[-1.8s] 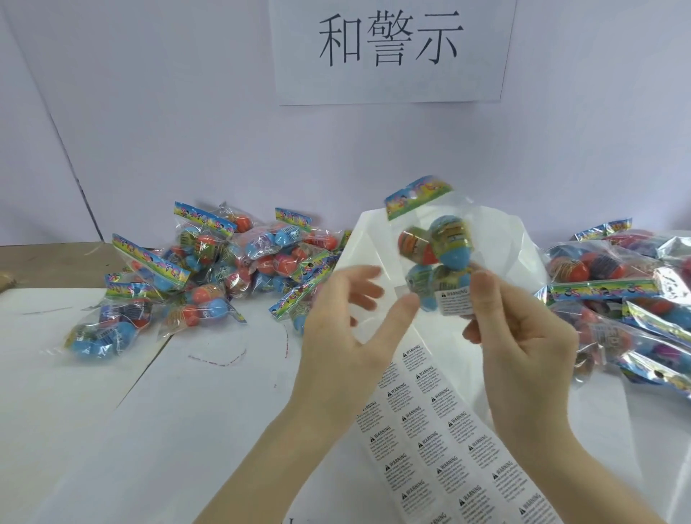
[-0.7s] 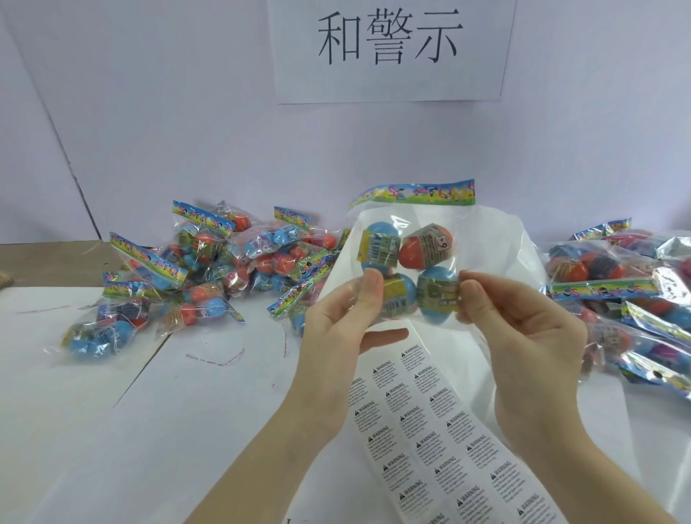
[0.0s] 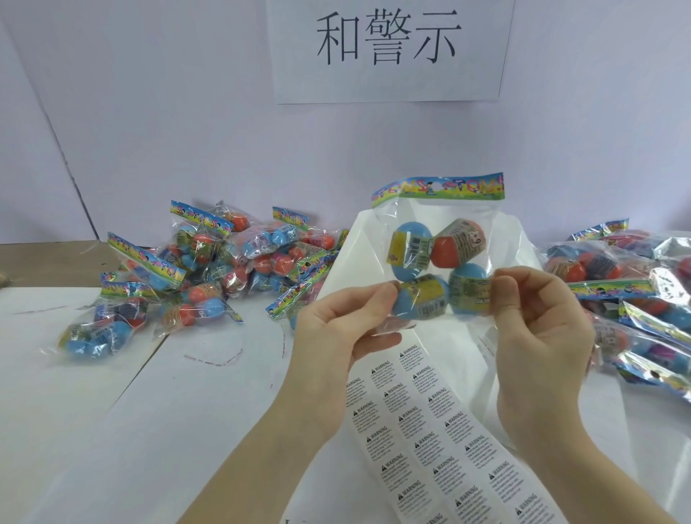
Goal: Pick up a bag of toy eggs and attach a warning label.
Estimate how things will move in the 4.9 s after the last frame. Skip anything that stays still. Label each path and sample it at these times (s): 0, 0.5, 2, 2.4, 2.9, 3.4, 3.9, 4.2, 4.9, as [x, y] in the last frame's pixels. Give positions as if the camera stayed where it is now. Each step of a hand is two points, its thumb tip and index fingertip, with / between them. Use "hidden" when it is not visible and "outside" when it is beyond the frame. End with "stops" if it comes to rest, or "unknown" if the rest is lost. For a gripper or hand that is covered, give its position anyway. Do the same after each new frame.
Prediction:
bag of toy eggs (three blue, one red): [441, 257] [410, 255] [398, 280] [415, 317] [676, 309] stops
bag of toy eggs (orange, purple, green wrappers): [194, 306] [194, 306] [194, 306] [194, 306] [194, 306] [196, 307] hidden [414, 280] [430, 269]
left hand: [398, 296]/[416, 287] [379, 301]/[394, 302] [402, 326]/[421, 317] [424, 336]/[403, 292] [257, 303]/[213, 275] [224, 324]/[185, 316] [282, 244]/[336, 260] [375, 274]/[404, 288] [389, 303]/[378, 281]
right hand: [490, 276]/[496, 274] [477, 275]/[451, 260] [402, 322]/[385, 302] [412, 357]/[419, 351] [399, 324]/[452, 238] [386, 339]/[396, 273] [407, 319]/[399, 282] [427, 311]/[404, 294] [450, 292]/[430, 270]

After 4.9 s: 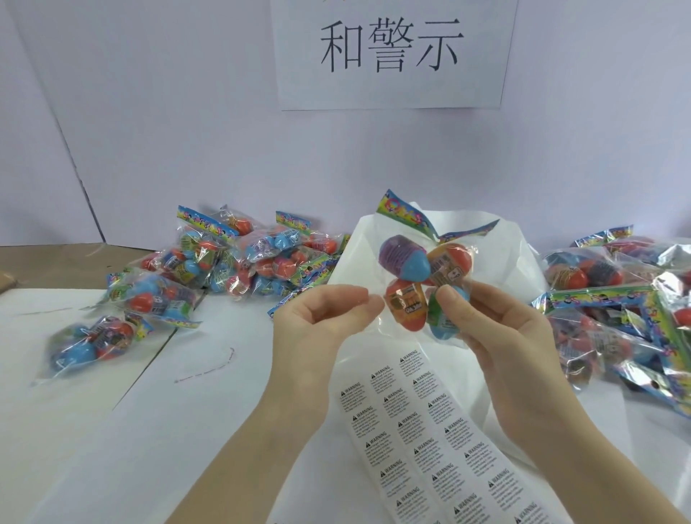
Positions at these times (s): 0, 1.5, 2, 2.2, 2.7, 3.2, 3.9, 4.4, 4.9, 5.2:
bag of toy eggs (orange, purple, green wrappers): [425, 277] [375, 293] [379, 306] [384, 309] [373, 294] [374, 296] [392, 277] [423, 316] [410, 350] [415, 323]
left hand: [389, 309]/[378, 287] [406, 332]/[397, 300] [393, 295]/[410, 288] [420, 316]/[410, 303] [386, 280]/[403, 289] [382, 278]/[411, 289] [433, 290]/[408, 297] [437, 343]/[435, 335] [418, 341]/[411, 322] [454, 350]/[434, 336]
right hand: [449, 299]/[430, 276] [440, 281]/[433, 269] [454, 291]/[449, 273] [450, 288]/[453, 268] [396, 319]/[403, 314] [392, 321]/[402, 315] [439, 288]/[445, 289] [427, 340]/[413, 316] [413, 316]/[420, 326] [485, 267]/[441, 283]

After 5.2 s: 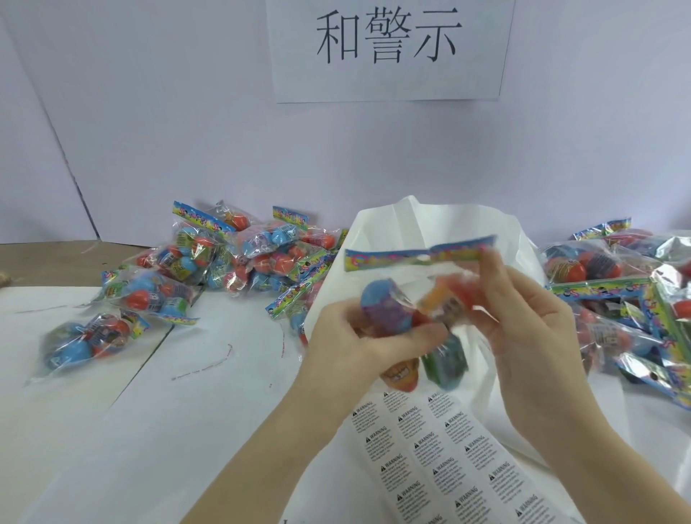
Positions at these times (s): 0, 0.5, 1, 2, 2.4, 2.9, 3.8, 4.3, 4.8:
bag of toy eggs (orange, purple, green wrappers): [416, 316] [298, 257] [315, 258] [308, 263] [303, 268] [290, 267] [361, 275] [389, 295] [360, 279]
sheet of warning labels: [415, 418] [415, 418] [432, 387] [404, 386] [400, 389] [403, 390] [389, 410] stops
white warning label: hidden [409, 362] [409, 362] [417, 320] [412, 321] [416, 329] [478, 224] [474, 237] [478, 271]
left hand: [455, 343]/[434, 330] [318, 251]/[326, 244] [352, 273]/[360, 276] [348, 273]/[352, 261] [344, 273]/[350, 268] [331, 271]/[319, 265] [398, 307]/[400, 296] [415, 322]/[425, 310] [388, 296]/[392, 284]
right hand: [485, 259]/[441, 276] [393, 347]/[412, 299] [438, 295]/[447, 288] [421, 318]/[428, 291] [411, 316]/[419, 317] [418, 309]/[423, 318] [404, 331]/[471, 226] [426, 335]/[476, 233] [474, 295]/[482, 262]

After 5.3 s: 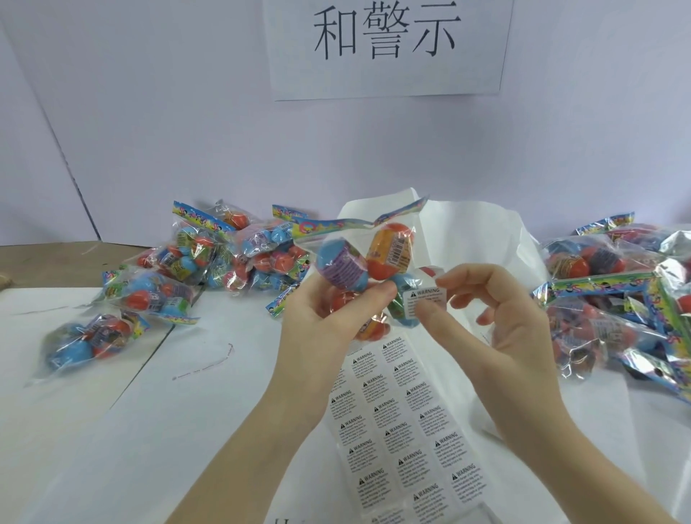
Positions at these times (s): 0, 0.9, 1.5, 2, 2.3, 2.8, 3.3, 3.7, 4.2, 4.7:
bag of toy eggs (orange, purple, green wrappers): [367, 276] [367, 273] [376, 281] [377, 282] [376, 286] [373, 283] [375, 280] [401, 324] outside outside
white warning label: [424, 300] [416, 296] [422, 307] [422, 310] [416, 315] [412, 310] [407, 313] hidden hidden hidden
left hand: [399, 288]/[394, 273] [422, 296]/[408, 275] [426, 310]/[415, 295] [421, 311]/[411, 298] [415, 309]/[412, 298] [410, 305]/[410, 295] [418, 292]/[405, 298] [386, 277]/[381, 291] [230, 240]/[222, 247] [293, 258]/[265, 205]
right hand: [415, 311]/[434, 293] [406, 299]/[396, 279] [422, 283]/[408, 312] [440, 287]/[408, 308] [425, 301]/[406, 309] [423, 313]/[402, 312] [404, 312]/[379, 315] [398, 365]/[390, 358] [396, 341]/[409, 257] [390, 350]/[392, 324]

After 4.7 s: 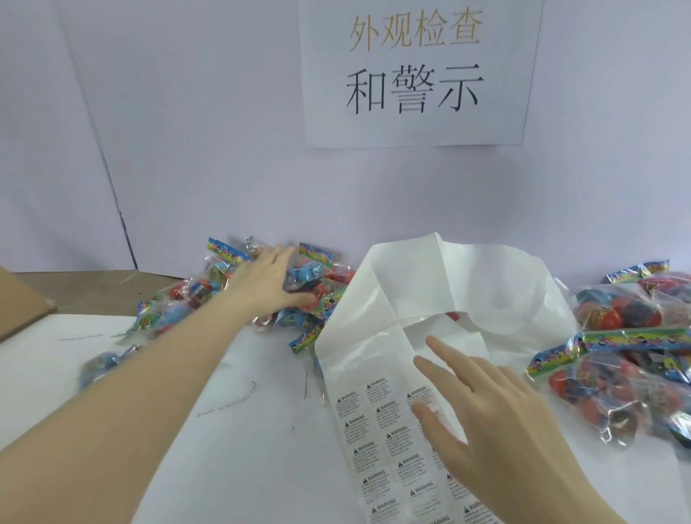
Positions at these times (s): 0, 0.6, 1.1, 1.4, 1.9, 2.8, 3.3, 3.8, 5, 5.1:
bag of toy eggs (two red, two blue, magenta wrappers): [296, 274] [354, 276] [461, 337] [450, 378] [461, 380] [440, 328] [412, 331] [424, 325] [456, 322] [455, 322]
left hand: [318, 296]/[293, 244] [375, 291]/[340, 258] [456, 356]/[411, 308] [470, 354]/[463, 372] [476, 370]/[456, 376] [458, 354]/[416, 324] [444, 344]/[435, 335] [417, 342]/[424, 324] [419, 331]/[424, 348] [418, 336]/[425, 348]
right hand: [416, 400]/[417, 371] [425, 387]/[398, 354] [448, 373]/[443, 353] [460, 389]/[437, 383] [484, 343]/[463, 347] [468, 373]/[457, 340] [410, 390]/[412, 342] [479, 341]/[459, 329] [506, 321]/[498, 322] [505, 319]/[499, 322]

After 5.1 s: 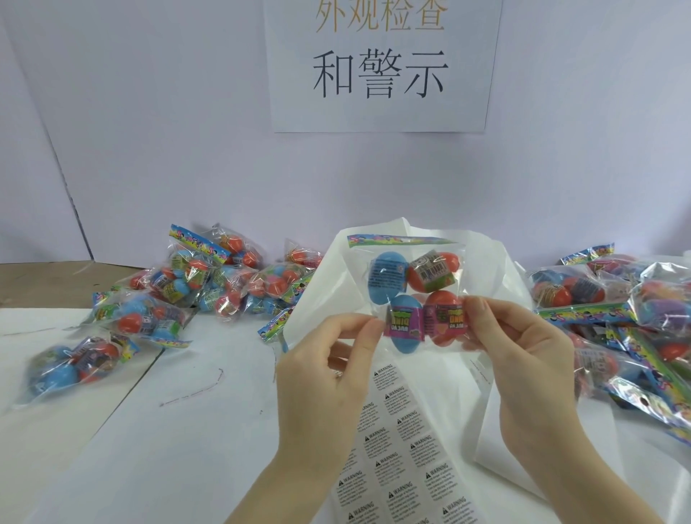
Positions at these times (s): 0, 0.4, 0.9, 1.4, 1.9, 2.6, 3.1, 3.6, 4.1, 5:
bag of toy eggs (two red, two blue, magenta wrappers): [415, 296] [412, 295] [408, 293] [395, 295] [392, 296] [390, 295] [389, 293] [386, 292] [412, 288] [363, 301]
left hand: [381, 313]/[388, 324] [357, 314]/[378, 322] [365, 310]/[377, 316] [361, 308]/[377, 319] [355, 307]/[372, 318] [350, 307]/[367, 320] [345, 306]/[361, 313] [346, 306]/[362, 316] [379, 305]/[351, 288] [395, 327]/[394, 301]
right hand: [465, 296]/[458, 298] [462, 298]/[454, 299] [469, 299]/[454, 295] [464, 300]/[439, 297] [459, 304]/[439, 302] [460, 305]/[433, 323] [449, 308]/[429, 328] [455, 306]/[431, 321] [476, 298]/[467, 306] [404, 345]/[393, 338]

